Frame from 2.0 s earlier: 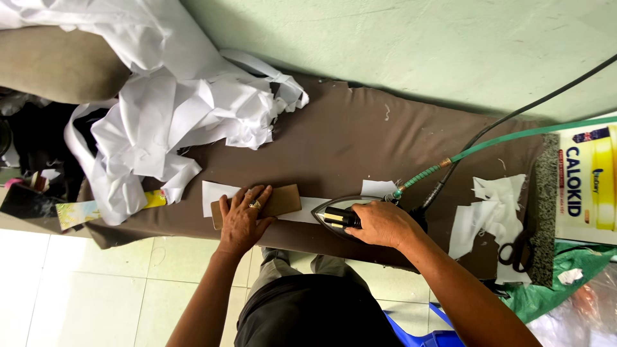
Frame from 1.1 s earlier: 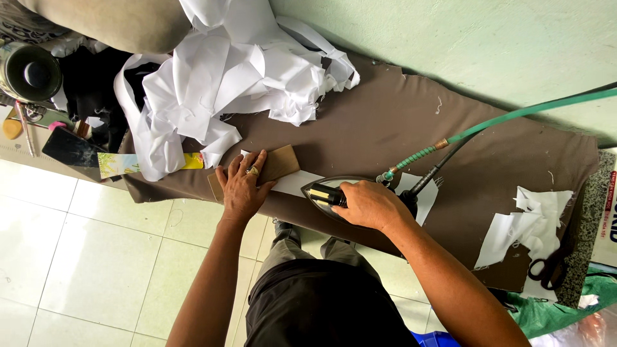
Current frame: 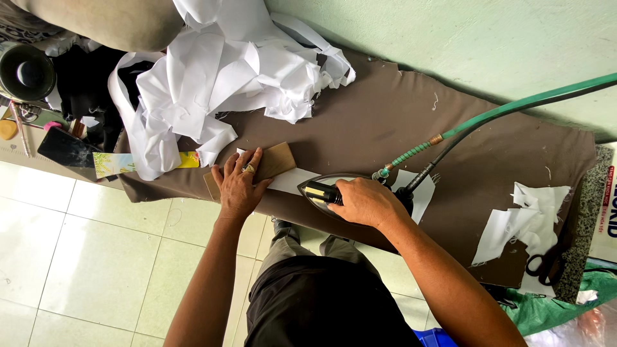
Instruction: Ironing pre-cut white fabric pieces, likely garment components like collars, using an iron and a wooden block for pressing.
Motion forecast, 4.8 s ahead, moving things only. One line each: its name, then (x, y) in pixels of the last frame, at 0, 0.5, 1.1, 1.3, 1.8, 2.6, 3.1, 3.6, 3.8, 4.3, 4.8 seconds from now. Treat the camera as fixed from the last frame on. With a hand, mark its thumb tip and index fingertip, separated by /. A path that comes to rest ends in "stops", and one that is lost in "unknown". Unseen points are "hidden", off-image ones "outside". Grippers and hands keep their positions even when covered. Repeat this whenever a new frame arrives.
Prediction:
steam iron with black handle: (347, 198) (349, 197) (376, 201) (411, 206) (454, 216) (518, 260) (492, 253) (368, 207) (309, 190) (237, 169) (258, 173)
wooden pressing block: (251, 171) (250, 171) (260, 178) (292, 185) (342, 195) (389, 203) (353, 201) (249, 170) (217, 160) (203, 157) (203, 157)
left hand: (270, 182)/(261, 149) (270, 182)/(261, 149) (274, 195)/(278, 160) (302, 204)/(313, 172) (348, 216)/(365, 186) (396, 222)/(413, 194) (363, 219)/(374, 188) (269, 183)/(259, 149) (236, 170)/(220, 137) (221, 164)/(205, 132) (217, 168)/(205, 133)
right hand: (335, 203)/(345, 198) (334, 204)/(344, 196) (354, 203)/(364, 197) (383, 200)/(400, 199) (422, 206)/(433, 208) (468, 239)/(478, 249) (446, 238)/(458, 234) (352, 205)/(364, 196) (308, 195)/(322, 183) (256, 182)/(270, 164) (270, 178)/(286, 163)

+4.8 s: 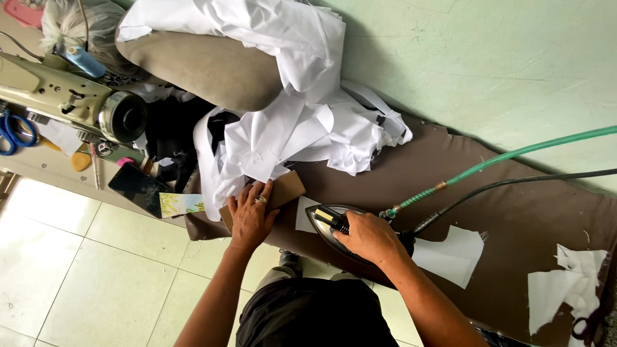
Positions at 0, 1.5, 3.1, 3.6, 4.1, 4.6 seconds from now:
steam iron with black handle: (353, 232) (557, 209) (569, 206) (569, 206) (569, 206) (539, 207)
wooden pressing block: (263, 201) (395, 244) hidden (560, 278) (560, 278) (435, 268)
left hand: (277, 213)/(271, 180) (406, 266)/(421, 245) outside unknown
right hand: (336, 229)/(349, 214) (515, 218)/(522, 221) unknown

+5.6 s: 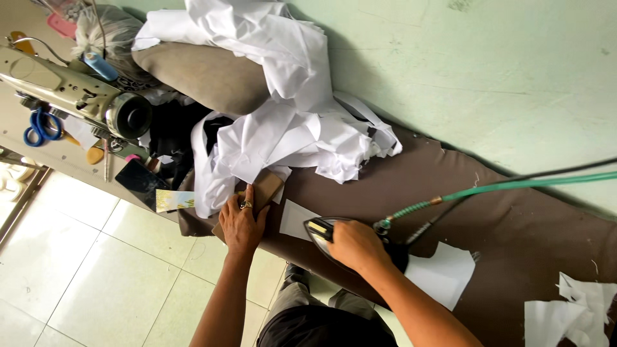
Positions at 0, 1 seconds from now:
steam iron with black handle: (349, 243) (322, 233)
right hand: (327, 237)/(341, 234) (300, 227)/(313, 225)

